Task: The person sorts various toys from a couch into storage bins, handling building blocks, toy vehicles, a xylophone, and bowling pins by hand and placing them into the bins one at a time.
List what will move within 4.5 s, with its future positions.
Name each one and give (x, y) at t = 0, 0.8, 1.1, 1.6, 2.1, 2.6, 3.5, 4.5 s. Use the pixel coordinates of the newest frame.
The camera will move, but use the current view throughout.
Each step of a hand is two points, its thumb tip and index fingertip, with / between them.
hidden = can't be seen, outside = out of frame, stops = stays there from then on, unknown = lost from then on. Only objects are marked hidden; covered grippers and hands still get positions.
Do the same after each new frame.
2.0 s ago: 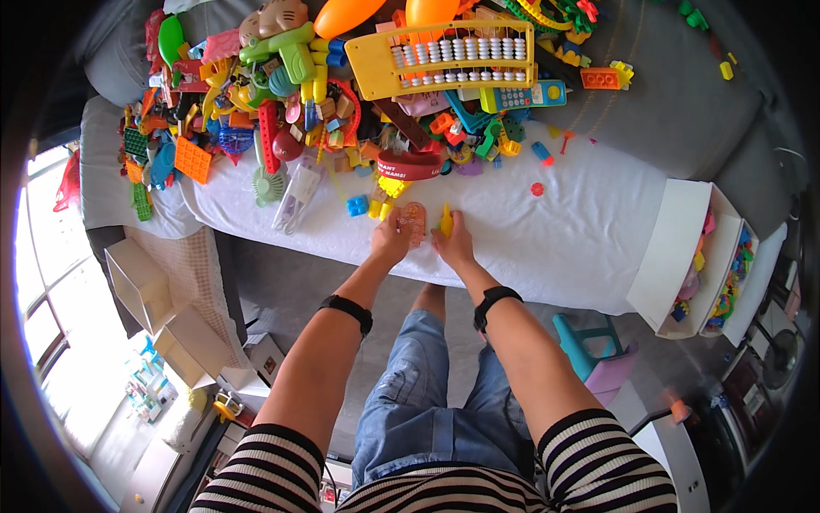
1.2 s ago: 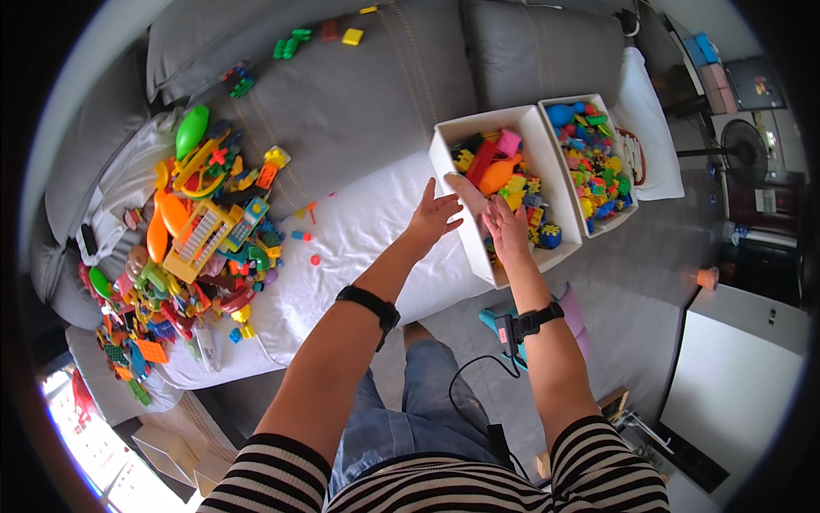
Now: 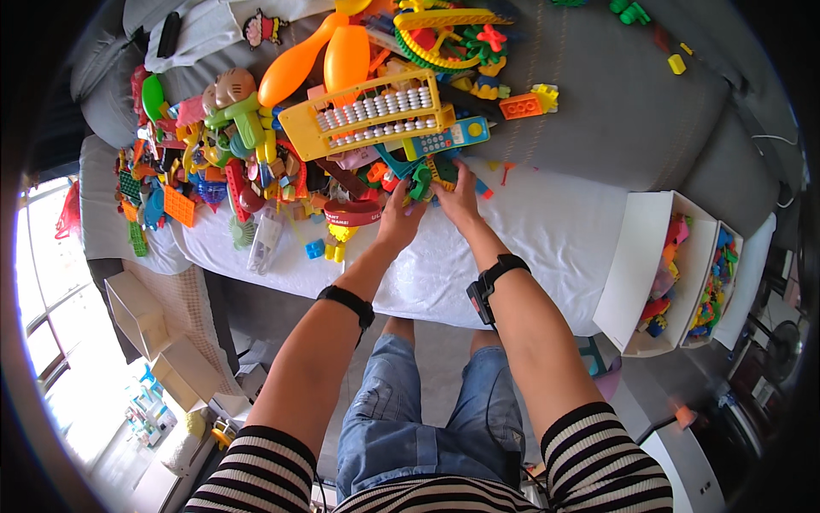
green curved track piece: (419, 183) (419, 208) (414, 215) (469, 212) (613, 250) hidden hidden hidden
yellow toy ladder: (438, 172) (449, 188) (464, 203) (567, 195) (657, 261) (671, 279) stops
blue and lime toy phone: (448, 137) (448, 137) (448, 137) (448, 137) (448, 137) (448, 137) (474, 231) (680, 221)
orange flat brick: (520, 106) (520, 106) (520, 106) (520, 106) (520, 106) (520, 106) (510, 207) hidden
left hand: (422, 204)/(408, 183) (422, 218)/(414, 202) (417, 221)/(413, 214) (478, 213)/(479, 199) (624, 264)/(629, 238) (462, 257)/(469, 225) (434, 239)/(450, 221) (627, 219)/(633, 182)
right hand: (433, 181)/(451, 160) (446, 217)/(459, 204) (463, 238)/(461, 233) (523, 245)/(520, 228) (613, 291)/(637, 284) (499, 247)/(514, 217) (490, 214)/(498, 189) (653, 243)/(650, 234)

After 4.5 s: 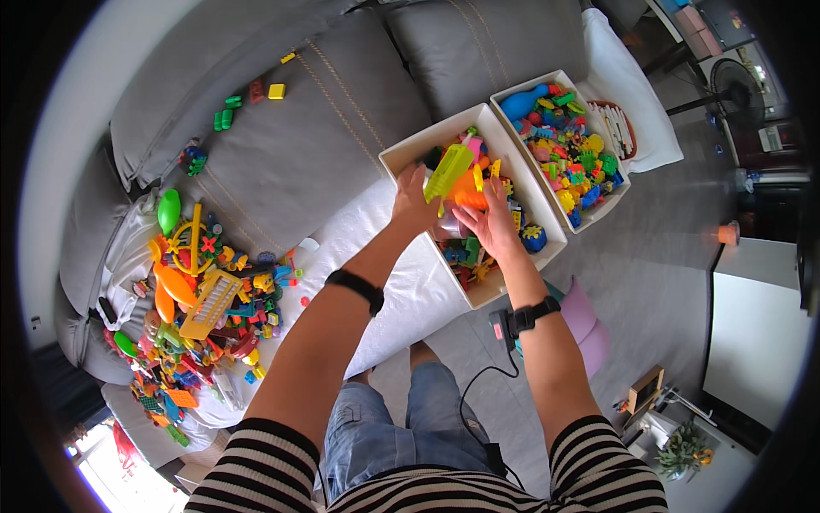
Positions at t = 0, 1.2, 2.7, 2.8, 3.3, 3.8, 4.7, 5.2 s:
blue and lime toy phone: (448, 172) (462, 151) stops
yellow abacus: (210, 305) (235, 314) (285, 318) (290, 317) (320, 280) (439, 196) (439, 183) (443, 212)
yellow and green toy wheel: (192, 248) (192, 248) (328, 281) (340, 280) (382, 246) (510, 208) (489, 170) (489, 170)
left hand: (444, 199)/(425, 167) (265, 305)/(252, 294) (304, 315)/(305, 314) (309, 313)/(309, 313) (323, 284)/(328, 284) (418, 205)/(419, 208) (463, 235)/(447, 192) (380, 265)/(359, 239)
right hand: (487, 190)/(490, 181) (293, 266)/(302, 256) (375, 252)/(387, 251) (386, 250)/(396, 250) (433, 242)/(430, 248) (510, 228)/(504, 230) (469, 225)/(471, 197) (411, 256)/(398, 233)

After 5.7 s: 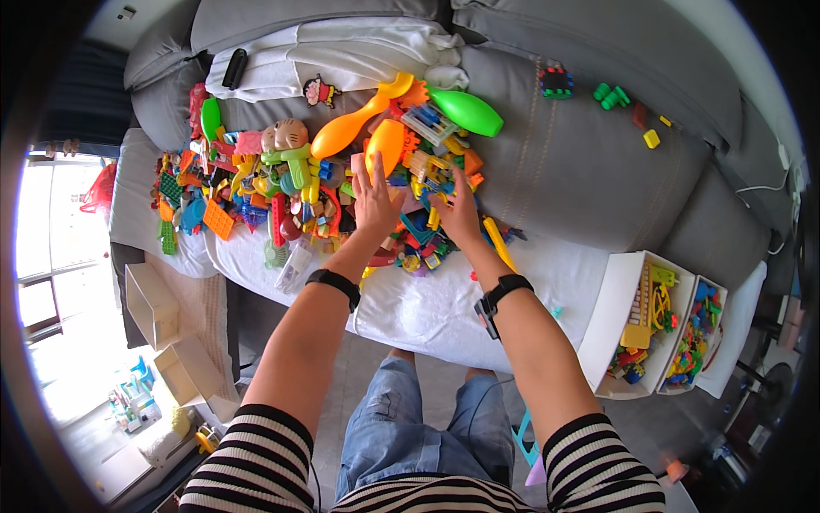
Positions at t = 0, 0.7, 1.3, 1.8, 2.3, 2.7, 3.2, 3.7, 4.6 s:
yellow abacus: (639, 308) (639, 308) (639, 308) (652, 285) (661, 286) (668, 289) (669, 288) (653, 284) (642, 285)
orange bowling pin: (386, 147) (450, 201) (612, 319) (608, 328) (636, 354) (647, 348) stops
yellow toy truck: (441, 174) (494, 210) (625, 338) (637, 354) stops
round clear pink container: hidden hidden hidden hidden hidden hidden (617, 305) (613, 321) (615, 353)
left hand: (403, 196)/(379, 154) (444, 236)/(438, 207) (575, 333)/(593, 304) (577, 290)/(605, 299) (579, 282)/(606, 294) (586, 283)/(614, 294) (589, 277)/(615, 287) (575, 287)/(599, 295) (479, 283)/(488, 257)
right hand: (432, 198)/(455, 167) (492, 228)/(500, 219) (609, 347)/(608, 344) (582, 301)/(600, 292) (573, 310)/(594, 299) (562, 305)/(590, 287) (567, 292)/(599, 275) (572, 324)/(595, 305) (515, 287)/(518, 269)

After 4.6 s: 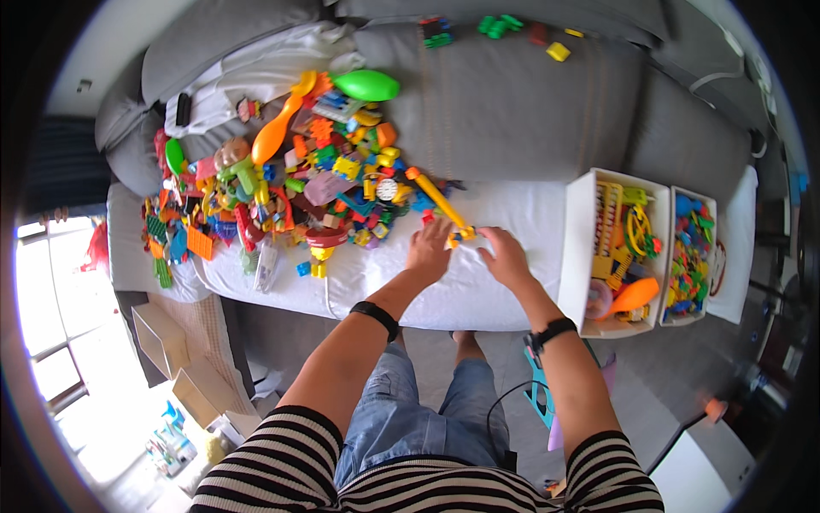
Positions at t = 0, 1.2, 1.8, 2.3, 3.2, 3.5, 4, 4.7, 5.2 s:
teal arch panel: (355, 203) (384, 207) (565, 224) (597, 233) (609, 245) stops
long yellow bar toy: (439, 200) (440, 187) (631, 264) (633, 259) hidden hidden hidden hidden hidden
yellow puzzle block cube: hidden hidden hidden hidden (381, 195) (384, 196) (390, 199) (504, 213) (605, 213)
blue and red puzzle block cube: hidden hidden hidden hidden hidden (426, 208) (434, 205) (548, 236) (640, 216)
left hand: (449, 253)/(451, 226) (373, 225)/(378, 209) (530, 215)/(533, 219) (540, 238)/(556, 219) (424, 247)/(423, 218) (390, 231)/(401, 198) (396, 213)/(400, 189) (488, 214)/(488, 203) (543, 221)/(547, 192)
right hand: (484, 249)/(482, 230) (437, 212)/(450, 200) (588, 260)/(591, 264) (593, 272)/(611, 261) (445, 239)/(452, 213) (433, 229)/(443, 199) (443, 215)/(453, 206) (532, 242)/(542, 233) (584, 238)/(593, 233)

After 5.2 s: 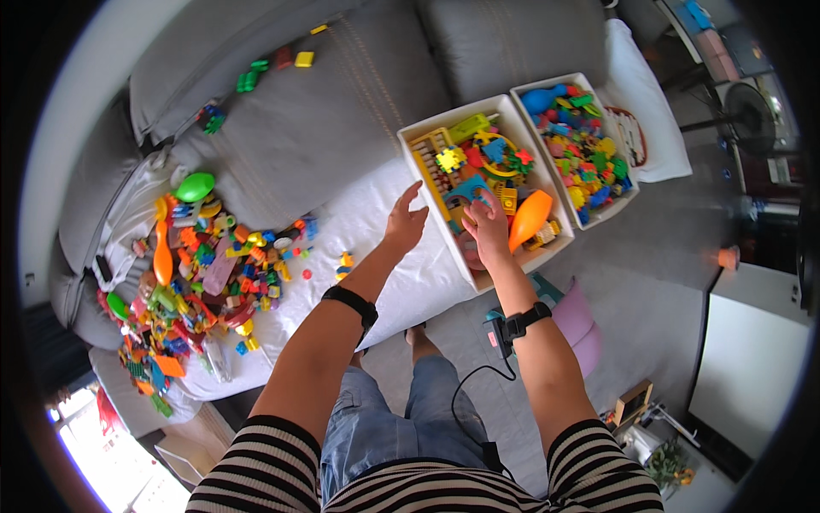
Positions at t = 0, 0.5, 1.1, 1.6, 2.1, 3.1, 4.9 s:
purple and white toy car: hidden hidden hidden (292, 279) (306, 270) hidden hidden
tan toy piece: hidden hidden (332, 271) (332, 267) (341, 261) (514, 183) (514, 183)
left hand: (425, 211)/(417, 183) (328, 281)/(311, 260) (331, 288)/(317, 262) (298, 280)/(292, 270) (299, 271)/(297, 261) (420, 235)/(418, 213) (318, 293)/(309, 282)
right hand: (471, 204)/(483, 193) (336, 268)/(337, 246) (348, 275)/(334, 256) (339, 266)/(339, 261) (347, 262)/(347, 255) (471, 226)/(469, 222) (345, 289)/(346, 277)

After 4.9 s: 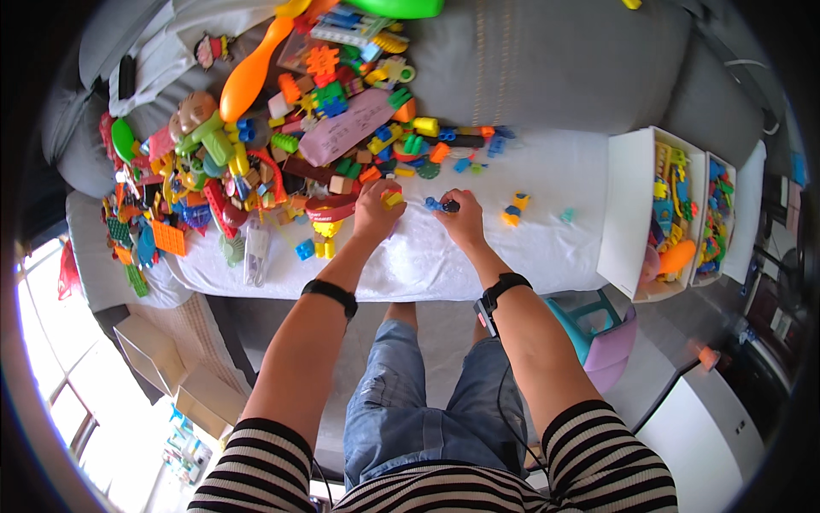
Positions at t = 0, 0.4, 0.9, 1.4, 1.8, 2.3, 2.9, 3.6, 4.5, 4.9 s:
handful of red and yellow small toys: (391, 199) (492, 200) (612, 225) hidden hidden hidden hidden hidden hidden hidden
handful of blue and dark small toys: (443, 205) (538, 210) (626, 243) hidden hidden hidden hidden hidden hidden hidden
white and green toy gear with small pieces: hidden hidden hidden hidden (416, 172) (423, 162) (406, 173) (397, 204) (534, 204) (631, 181)
handful of small red and blue pieces: hidden hidden hidden hidden (452, 167) (450, 180) (452, 184) (451, 207) (585, 219) (632, 209)
left hand: (402, 206)/(396, 188) (501, 213)/(501, 193) (612, 242)/(620, 217) (469, 236)/(473, 214) (418, 239)/(428, 206) (430, 192)/(442, 157) (420, 195)/(430, 176) (400, 202)/(404, 194) (533, 220)/(544, 201) (614, 200)/(619, 164)
right hand: (433, 212)/(441, 200) (527, 212)/(534, 210) (625, 250)/(633, 242) (505, 222)/(512, 199) (456, 202)/(475, 171) (448, 193)/(455, 169) (453, 194)/(449, 176) (454, 206)/(446, 201) (572, 207)/(572, 203) (650, 216)/(641, 208)

